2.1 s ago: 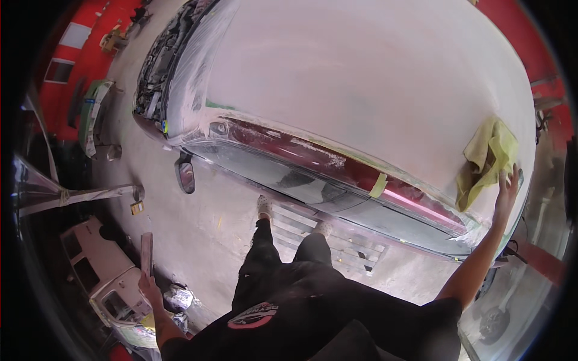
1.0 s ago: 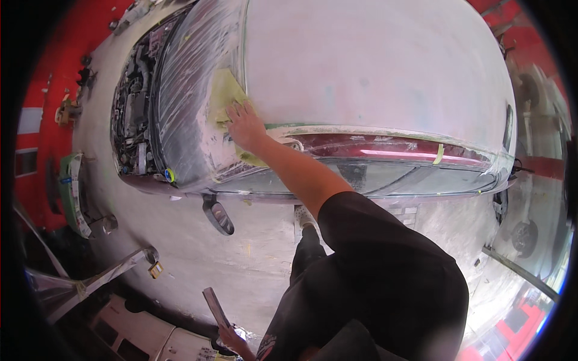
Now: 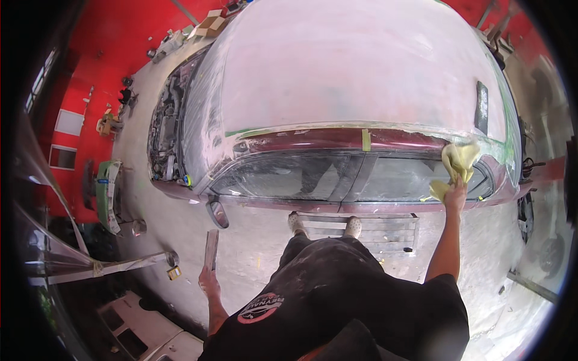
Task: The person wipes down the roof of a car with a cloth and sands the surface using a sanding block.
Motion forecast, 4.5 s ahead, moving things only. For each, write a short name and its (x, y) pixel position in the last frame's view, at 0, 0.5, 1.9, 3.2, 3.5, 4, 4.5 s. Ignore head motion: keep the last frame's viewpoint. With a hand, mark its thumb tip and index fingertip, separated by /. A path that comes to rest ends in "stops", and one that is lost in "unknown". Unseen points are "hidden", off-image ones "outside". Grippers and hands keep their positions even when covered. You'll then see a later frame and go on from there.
yellow-green cloth: (457, 165) (426, 259) (350, 134) (357, 138) (340, 135) (331, 133) (384, 161)
long sanding block with light grey sandpaper: (210, 253) (264, 192) (382, 114) (387, 116) (373, 111) (358, 102) (417, 137)
left hand: (213, 273)/(204, 267) (252, 218)/(247, 206) (282, 128)/(291, 102) (242, 146)/(240, 125) (236, 154)/(229, 139) (260, 203)/(256, 188) (332, 192)/(328, 176)
right hand: (451, 187)/(456, 177) (436, 253)/(439, 249) (364, 117)/(376, 120) (373, 117)/(385, 121) (356, 116)/(368, 119) (341, 109)/(351, 110) (414, 143)/(407, 137)

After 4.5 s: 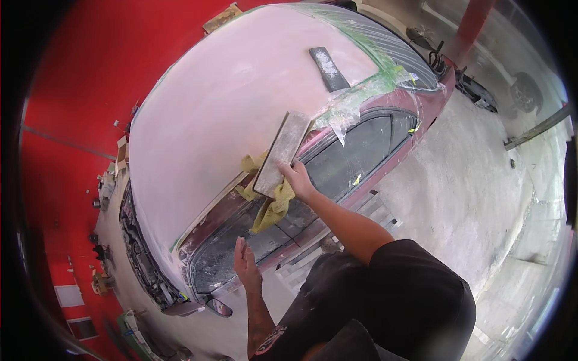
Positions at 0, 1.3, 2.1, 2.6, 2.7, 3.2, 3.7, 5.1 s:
yellow-green cloth: (269, 197) (467, 184) (353, 147) (249, 123) (217, 113) (223, 141) (222, 139) (208, 151)
long sanding block with light grey sandpaper: (283, 153) (485, 176) (353, 112) (343, 74) (333, 78) (291, 92) (288, 91) (265, 100)
dark sanding block with white dust patches: (329, 69) (283, 64) (187, 138) stops
left hand: (249, 250)/(241, 240) (283, 92)/(279, 94) (336, 146)/(355, 136) (247, 127)/(244, 119) (220, 123)/(214, 116) (251, 150)/(232, 143) (249, 152)/(231, 146) (231, 163)/(216, 162)
right hand: (279, 162)/(278, 159) (487, 175)/(476, 177) (359, 116)/(355, 118) (340, 77)/(335, 78) (331, 79)/(327, 82) (299, 92)/(292, 79) (306, 99)/(295, 87) (286, 99)/(270, 96)

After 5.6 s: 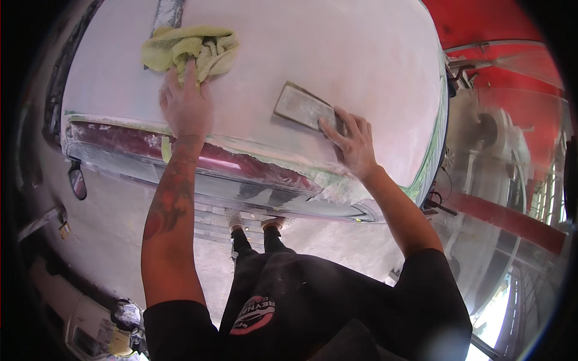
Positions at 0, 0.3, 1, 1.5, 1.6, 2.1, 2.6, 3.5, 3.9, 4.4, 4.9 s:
long sanding block with light grey sandpaper: (312, 112) (314, 32) (295, 68) (289, 59) (297, 38) (279, 16) (272, 8) (244, 23) (240, 9) (255, 12) (275, 5)
left hand: (203, 81)/(191, 60) (210, 75)/(198, 53) (194, 93)/(188, 67) (196, 96)/(188, 70) (199, 94)/(192, 67) (203, 99)/(195, 68) stops
right hand: (334, 128)/(318, 110) (326, 65)/(319, 46) (318, 86)/(310, 65) (312, 75)/(301, 54) (316, 56)/(306, 36) (301, 36)/(288, 16) (295, 23)/(283, 4) (267, 28)/(254, 10) (264, 21)/(250, 7) (278, 18)/(267, 5) (293, 15)/outside

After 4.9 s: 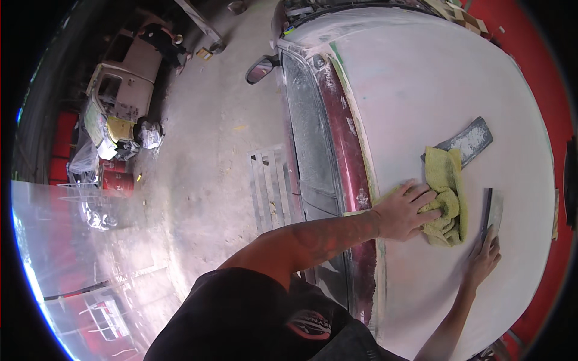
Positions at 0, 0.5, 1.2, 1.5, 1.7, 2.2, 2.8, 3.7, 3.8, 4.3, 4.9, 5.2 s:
long sanding block with light grey sandpaper: (491, 219) (487, 225) (498, 239) (489, 239) (480, 256) (475, 282) (507, 285) (464, 280) (507, 263) (503, 255) (524, 232) (473, 238)
right hand: (487, 238)/(497, 224) (478, 247)/(490, 233) (484, 263)/(498, 249) (473, 261)/(488, 248) (465, 283)/(481, 269) (461, 301)/(477, 292) (491, 297)/(503, 290) (448, 302)/(463, 290) (492, 283)/(504, 271) (491, 279)/(503, 264) (514, 254)/(525, 239) (469, 262)/(480, 245)

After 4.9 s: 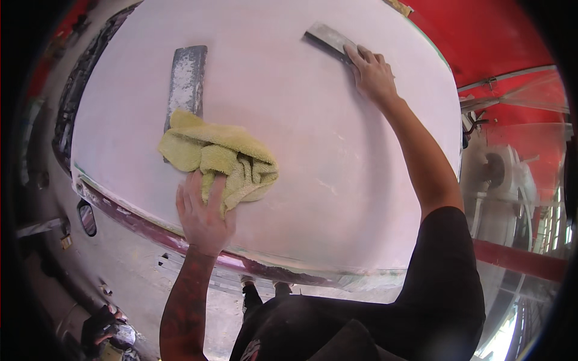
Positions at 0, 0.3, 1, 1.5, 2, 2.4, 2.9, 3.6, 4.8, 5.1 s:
long sanding block with light grey sandpaper: (336, 45) (293, 121) (304, 30) (320, 37) (327, 53) (288, 113) (268, 98) (361, 56) (371, 193) (431, 160)
right hand: (354, 67)/(345, 47) (319, 135)/(305, 115) (320, 56)/(309, 38) (332, 66)/(323, 45) (342, 84)/(334, 62) (315, 131)/(302, 109) (296, 116)/(283, 93) (357, 84)/(359, 66) (372, 215)/(383, 198) (421, 179)/(429, 167)

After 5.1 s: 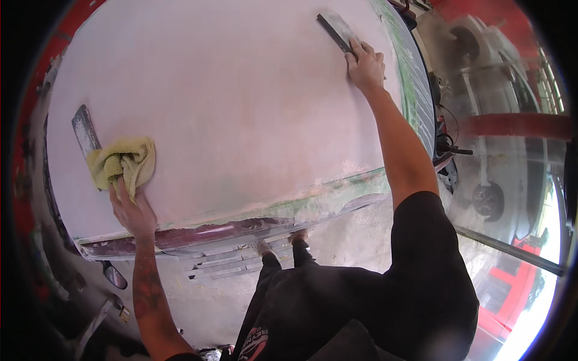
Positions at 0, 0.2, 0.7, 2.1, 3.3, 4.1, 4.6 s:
long sanding block with light grey sandpaper: (341, 37) (278, 122) (307, 58) (308, 60) (302, 56) (302, 90) (283, 106)
right hand: (343, 62)/(345, 46) (300, 140)/(293, 118) (320, 72)/(318, 55) (312, 75)/(317, 54) (316, 79)/(315, 60) (322, 112)/(316, 92) (309, 124)/(299, 106)

